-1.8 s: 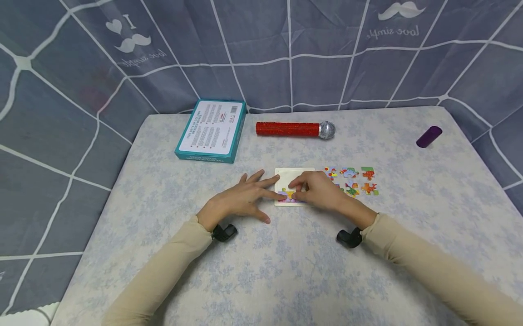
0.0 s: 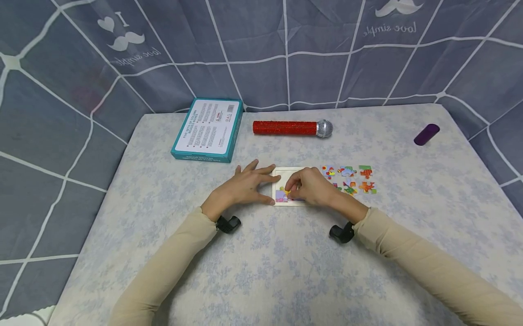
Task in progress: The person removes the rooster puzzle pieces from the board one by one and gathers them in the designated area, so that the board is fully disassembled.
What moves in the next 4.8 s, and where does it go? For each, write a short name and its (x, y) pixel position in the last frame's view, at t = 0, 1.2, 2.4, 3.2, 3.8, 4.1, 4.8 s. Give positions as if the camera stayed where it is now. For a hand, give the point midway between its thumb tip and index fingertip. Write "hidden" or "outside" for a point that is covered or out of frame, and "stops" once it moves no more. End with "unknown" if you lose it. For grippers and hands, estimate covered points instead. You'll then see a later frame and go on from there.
pink and lavender corner puzzle piece: (281, 196) (322, 203) (334, 206) hidden hidden hidden (334, 207)
yellow and lavender puzzle piece: (292, 196) (292, 196) (292, 196) (292, 196) (293, 196) (293, 196) (304, 196)
right hand: (284, 195) (324, 200) (336, 202) (299, 194) (296, 196) (296, 197) (309, 194)

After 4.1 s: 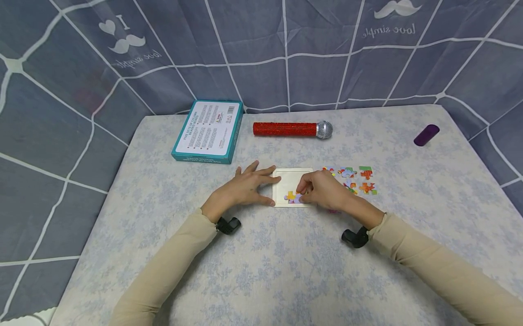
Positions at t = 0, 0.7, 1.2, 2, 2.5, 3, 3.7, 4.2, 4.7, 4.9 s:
yellow and lavender puzzle piece: (293, 197) (304, 197) (347, 203) (352, 205) stops
green and lavender corner puzzle piece: (306, 197) (306, 197) (306, 197) (306, 197) (306, 197) (306, 197) (306, 197) (306, 197) (330, 196) (354, 199)
right hand: (297, 198) (309, 195) (350, 200) (356, 203) (357, 200) (326, 188) (307, 189) (306, 190) (329, 188) (351, 189)

